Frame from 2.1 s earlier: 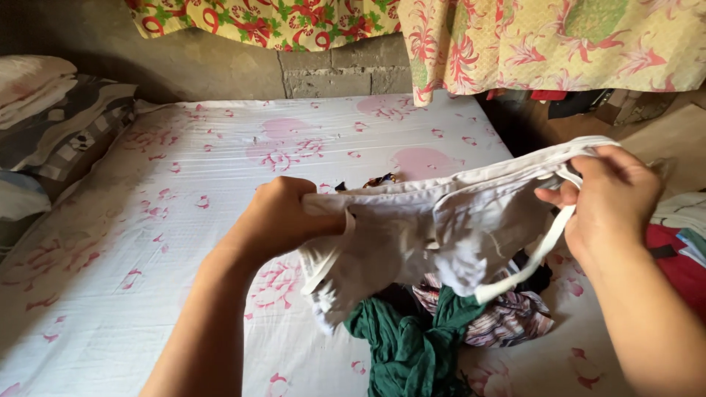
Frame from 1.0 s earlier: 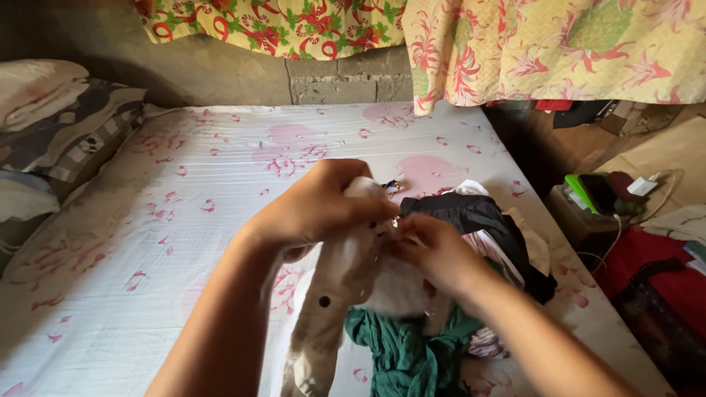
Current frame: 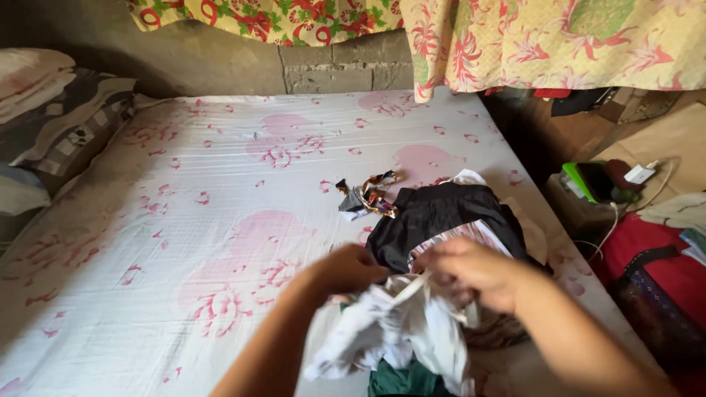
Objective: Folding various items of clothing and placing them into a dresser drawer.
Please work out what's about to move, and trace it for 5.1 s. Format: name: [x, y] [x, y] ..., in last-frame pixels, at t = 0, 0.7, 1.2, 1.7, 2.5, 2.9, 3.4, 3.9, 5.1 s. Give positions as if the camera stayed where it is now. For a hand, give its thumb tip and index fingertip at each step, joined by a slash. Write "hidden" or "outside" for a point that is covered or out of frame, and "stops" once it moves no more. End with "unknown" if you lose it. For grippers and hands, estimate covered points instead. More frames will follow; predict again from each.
white drawstring shorts: [395, 331] [412, 328] [411, 329] [409, 332] [416, 321] [417, 322] [424, 329] [423, 330] [420, 341]
left hand: [385, 272]/[376, 273] [376, 264]/[388, 270] [384, 274]/[392, 288] [405, 305]/[416, 317] [404, 305]/[399, 323] [399, 267]/[402, 284] [426, 299]/[429, 293] [417, 285]/[424, 296] [415, 285]/[413, 275]
right hand: [425, 261]/[421, 264] [412, 301]/[413, 297] [412, 306]/[416, 306] [418, 288]/[412, 289] [437, 284]/[432, 290] [433, 275]/[430, 286] [422, 275]/[405, 242] [436, 280]/[432, 292] [425, 288]/[415, 285]

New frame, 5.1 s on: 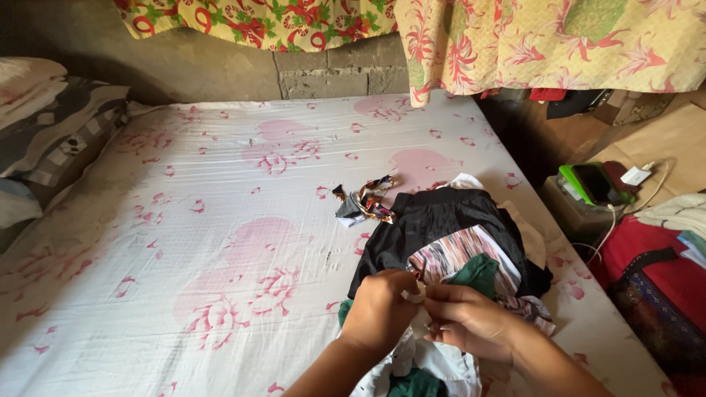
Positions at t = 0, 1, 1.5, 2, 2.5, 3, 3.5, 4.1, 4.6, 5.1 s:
white drawstring shorts: [424, 358] [410, 340] [411, 347] [422, 316] [463, 248] [401, 245] [382, 261] [370, 259] [388, 247] [401, 268]
left hand: [417, 300]/[416, 290] [384, 294]/[392, 296] [405, 321]/[412, 322] [377, 374]/[381, 316] [320, 294]/[324, 300] [298, 189]/[283, 199] [271, 184]/[269, 185] [226, 151]/[233, 167] [308, 154]/[286, 170] [419, 204]/[380, 162]
right hand: [428, 302]/[417, 299] [442, 308]/[445, 316] [441, 321]/[430, 291] [433, 263]/[442, 261] [559, 170]/[570, 155] [552, 185]/[573, 174] [521, 170]/[523, 160] [535, 160]/[522, 161] [466, 168]/[459, 159] [441, 170]/[408, 170]

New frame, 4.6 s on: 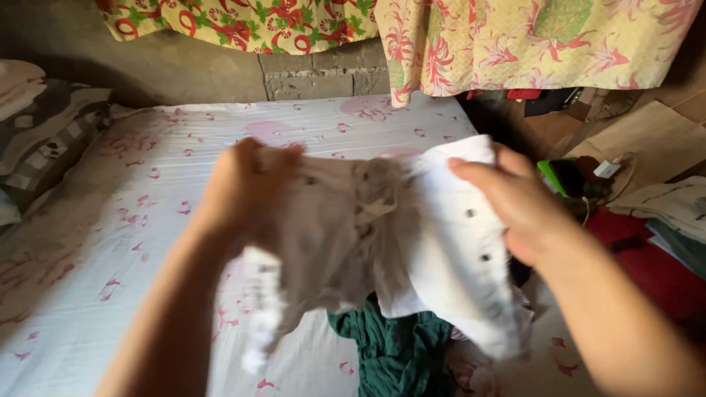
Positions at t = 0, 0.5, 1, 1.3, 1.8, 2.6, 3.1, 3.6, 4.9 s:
white drawstring shorts: [381, 243] [394, 261] [391, 239] [435, 228] [444, 246] [576, 373] outside outside outside
left hand: [300, 155]/[279, 172] [409, 200]/[372, 161] [349, 160]/[349, 123] [346, 184]/[346, 147] [349, 223]/[348, 191] [469, 247]/[482, 250] [569, 337]/[577, 363] outside outside
right hand: [453, 165]/[446, 157] [429, 167]/[398, 168] [467, 208]/[448, 167] [496, 138]/[441, 132] [511, 232]/[505, 183] outside/[681, 363] outside outside outside

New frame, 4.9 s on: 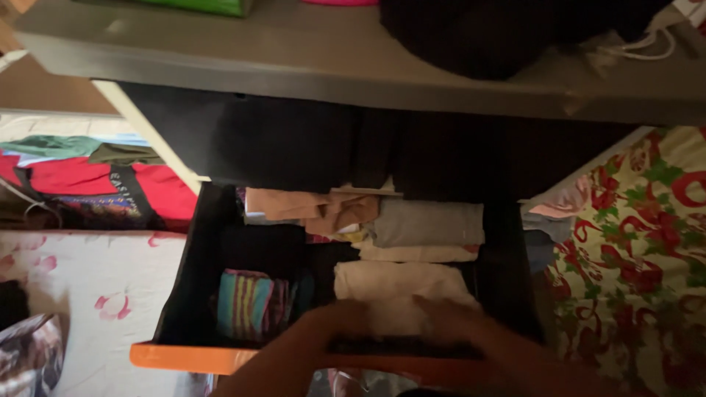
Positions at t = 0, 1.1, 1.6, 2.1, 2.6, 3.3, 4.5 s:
left hand: [379, 315]/[382, 307] outside outside outside outside outside unknown
right hand: [412, 294]/[411, 275] outside outside outside outside outside unknown

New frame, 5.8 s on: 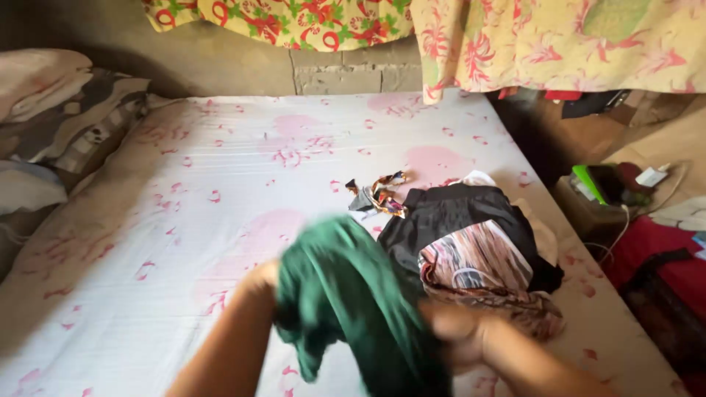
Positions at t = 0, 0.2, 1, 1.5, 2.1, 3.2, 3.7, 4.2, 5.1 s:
green fringed scarf: [353, 303] [339, 240] [336, 180] [348, 221] [348, 173] [371, 205] [375, 194] [382, 189] [397, 241]
left hand: [270, 140]/[307, 142] [260, 153]/[314, 148] [153, 106]/[155, 76] [204, 146]/[193, 131] [114, 56]/[62, 18] [163, 118]/[154, 64] [149, 130]/[152, 122] [129, 136]/[110, 138] [394, 138]/[396, 125]
right hand: [401, 283]/[369, 294] [466, 165]/[395, 190] [529, 68]/[496, 77] [484, 128]/[471, 119] [553, 14]/[529, 18] [589, 69]/[582, 50] [621, 74]/[638, 30] unknown

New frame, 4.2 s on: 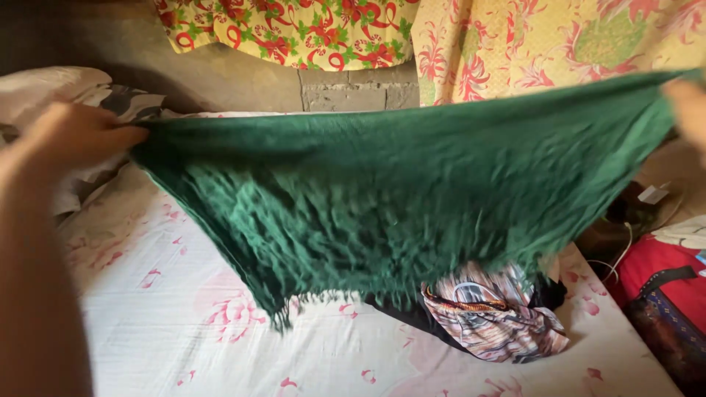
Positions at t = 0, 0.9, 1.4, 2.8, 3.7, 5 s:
green fringed scarf: [386, 198] [401, 247] [355, 215] [322, 228] [369, 246] [336, 344]
left hand: [148, 143]/[131, 145] [396, 145]/[398, 134] [345, 50]/[363, 48] [211, 181]/[213, 174] [280, 158]/[274, 173] [272, 365]/[270, 358]

